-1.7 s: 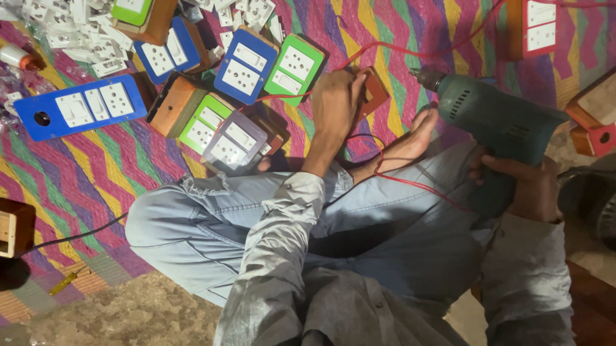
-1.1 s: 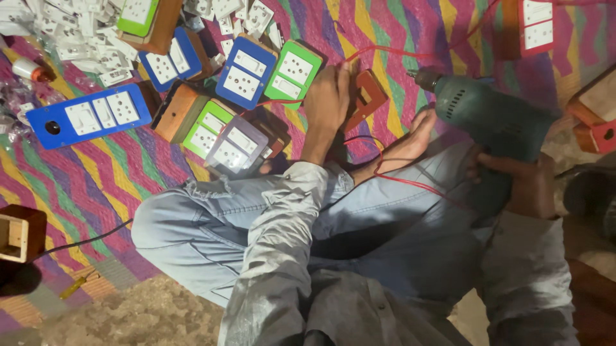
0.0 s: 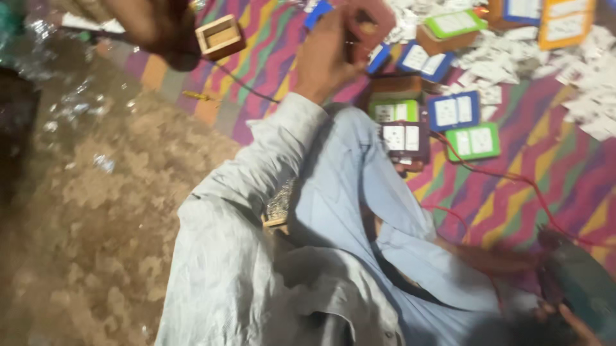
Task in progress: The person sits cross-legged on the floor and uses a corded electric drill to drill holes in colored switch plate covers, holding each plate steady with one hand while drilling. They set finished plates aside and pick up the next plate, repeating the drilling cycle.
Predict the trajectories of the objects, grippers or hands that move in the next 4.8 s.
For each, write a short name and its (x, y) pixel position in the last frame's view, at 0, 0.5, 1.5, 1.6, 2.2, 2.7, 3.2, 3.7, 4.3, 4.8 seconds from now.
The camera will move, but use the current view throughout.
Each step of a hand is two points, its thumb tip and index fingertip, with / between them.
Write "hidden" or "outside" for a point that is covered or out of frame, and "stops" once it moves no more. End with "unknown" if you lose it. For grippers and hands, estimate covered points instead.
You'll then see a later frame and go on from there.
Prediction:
teal corded electric drill: (580, 279) (575, 279) (589, 292) (604, 309) (568, 276) (552, 277) (560, 274) (550, 235) (536, 218) (534, 211)
switch box with red-brown plate: (366, 24) (269, 67) hidden hidden hidden (266, 73) stops
switch box with green plate: hidden hidden outside outside outside (484, 194) (474, 191) stops
left hand: (364, 58)/(349, 18) (283, 85)/(254, 59) outside outside outside (460, 207)/(479, 170) (453, 208)/(469, 172) (457, 205)/(469, 170) (458, 203)/(468, 177) (457, 202)/(467, 175)
right hand: (565, 274)/(575, 264) (594, 294)/(601, 288) (574, 283)/(563, 295) (598, 302)/(581, 312) (536, 274)/(545, 275) (538, 280)/(544, 277) (550, 287)/(548, 287) (535, 259)/(530, 247) (525, 241)/(526, 233) (524, 238)/(525, 233)

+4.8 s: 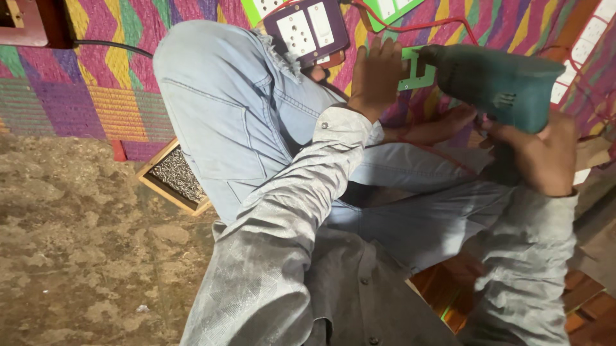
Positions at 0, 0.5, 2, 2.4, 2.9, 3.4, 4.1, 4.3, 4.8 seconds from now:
teal corded electric drill: (499, 88) (495, 63) (505, 75) (506, 108) (487, 123) (479, 120) (478, 126) (489, 125) (513, 156)
left hand: (396, 87)/(400, 50) (402, 62)/(400, 39) (400, 65)/(399, 37) (394, 79)/(399, 35) (389, 75)/(397, 44) (386, 74)/(393, 35) (401, 56)/(393, 39) (395, 67)/(397, 51) (384, 80)/(397, 46)
right hand: (493, 126)/(490, 117) (516, 108)/(526, 90) (508, 117)/(500, 105) (502, 153)/(496, 133) (486, 162)/(481, 147) (478, 163)/(483, 149) (470, 171)/(481, 161) (484, 169)/(483, 161) (503, 190)/(498, 169)

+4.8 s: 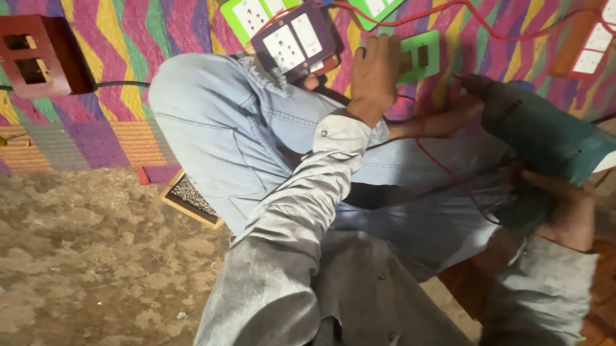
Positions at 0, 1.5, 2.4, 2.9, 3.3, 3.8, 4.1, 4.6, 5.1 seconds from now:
switch box with green plate: (413, 58) (439, 53) (445, 57) (450, 57) (445, 57) (446, 56) (447, 56) (442, 57) (447, 57)
left hand: (388, 76)/(397, 40) (412, 79)/(421, 67) (406, 42)/(412, 32) (411, 45)/(418, 35) (409, 43)/(408, 35) (413, 38)/(408, 33) (414, 36)/(410, 29) (414, 34)/(407, 32) (419, 49)/(412, 34)
right hand: (530, 177)/(523, 155) (515, 167)/(512, 152) (520, 161)/(514, 153) (515, 165)/(516, 152) (514, 164)/(516, 152) (517, 163)/(520, 151) (519, 164)/(525, 149) (514, 162)/(518, 152) (512, 163)/(516, 152)

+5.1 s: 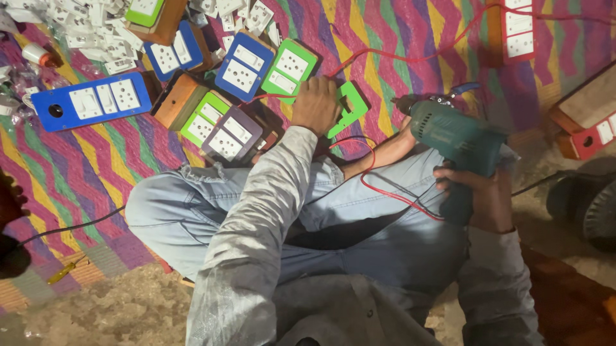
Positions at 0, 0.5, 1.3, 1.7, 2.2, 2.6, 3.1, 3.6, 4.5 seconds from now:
teal corded electric drill: (456, 140) (457, 142) (463, 129) (447, 114) (467, 119) (438, 141) (458, 150) (427, 139) (456, 149)
switch box with green plate: (344, 108) (343, 110) (346, 102) (12, 197) (43, 206) (68, 209) stops
switch box with purple plate: hidden hidden hidden hidden hidden outside outside outside (354, 116)
left hand: (340, 101)/(329, 93) (359, 66)/(347, 62) (355, 129)/(323, 98) (65, 179)/outside (93, 181)/(1, 205) (243, 152)/(202, 112) outside outside (349, 143)/(330, 104)
right hand: (447, 172)/(450, 159) (451, 170)/(450, 160) (460, 158)/(459, 149) (403, 132)/(403, 126) (421, 133)/(421, 131) (426, 177)/(426, 176) (439, 169)/(446, 169) (415, 175)/(418, 180) (452, 183)/(455, 159)

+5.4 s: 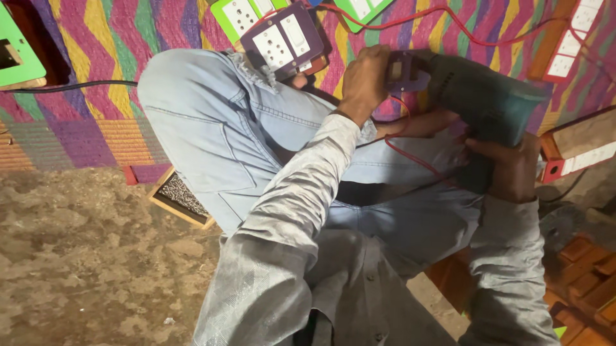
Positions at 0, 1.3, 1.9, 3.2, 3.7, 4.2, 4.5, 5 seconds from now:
teal corded electric drill: (486, 106) (485, 58) (512, 54) (483, 130) (486, 130) (490, 129) (489, 134) (518, 149)
left hand: (385, 81)/(391, 49) (383, 63)/(391, 42) (384, 73)/(386, 47) (382, 90)/(385, 60) (385, 71)/(387, 61) (383, 71)/(387, 62) (385, 72)/(388, 61) (403, 100)/(413, 74)
right hand: (474, 142)/(471, 130) (492, 101)/(498, 100) (499, 97)/(493, 86) (483, 172)/(481, 159) (482, 171)/(482, 155) (489, 171)/(489, 154) (488, 178)/(490, 155) (509, 191)/(501, 162)

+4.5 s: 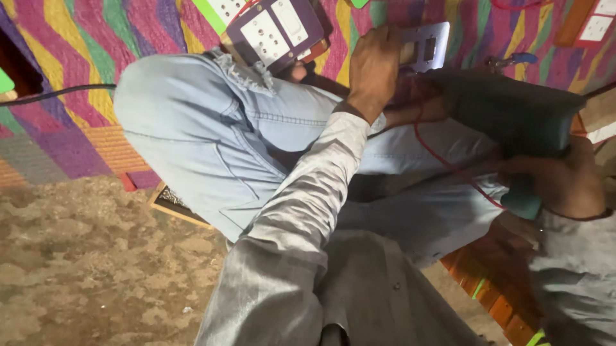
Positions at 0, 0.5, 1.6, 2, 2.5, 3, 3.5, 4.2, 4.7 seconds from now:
teal corded electric drill: (512, 115) (545, 133) (527, 132) (527, 131) (497, 131) (524, 133) (485, 128) (500, 135) (488, 127)
switch box with purple plate: (421, 49) (425, 47) (416, 45) (414, 45) (410, 44) (407, 42) (422, 48) (420, 53) (418, 51)
left hand: (394, 47)/(397, 35) (414, 78)/(427, 49) (421, 67)/(425, 53) (418, 70)/(421, 57) (410, 75)/(423, 62) (397, 61)/(403, 53) (456, 16)/outside (413, 32)/(419, 26) (421, 29)/(425, 12)
right hand: (509, 166)/(512, 139) (533, 180)/(524, 147) (511, 169)/(503, 139) (510, 167)/(504, 147) (486, 162)/(483, 143) (509, 170)/(499, 151) (464, 158)/(461, 147) (479, 167)/(477, 148) (463, 161)/(462, 144)

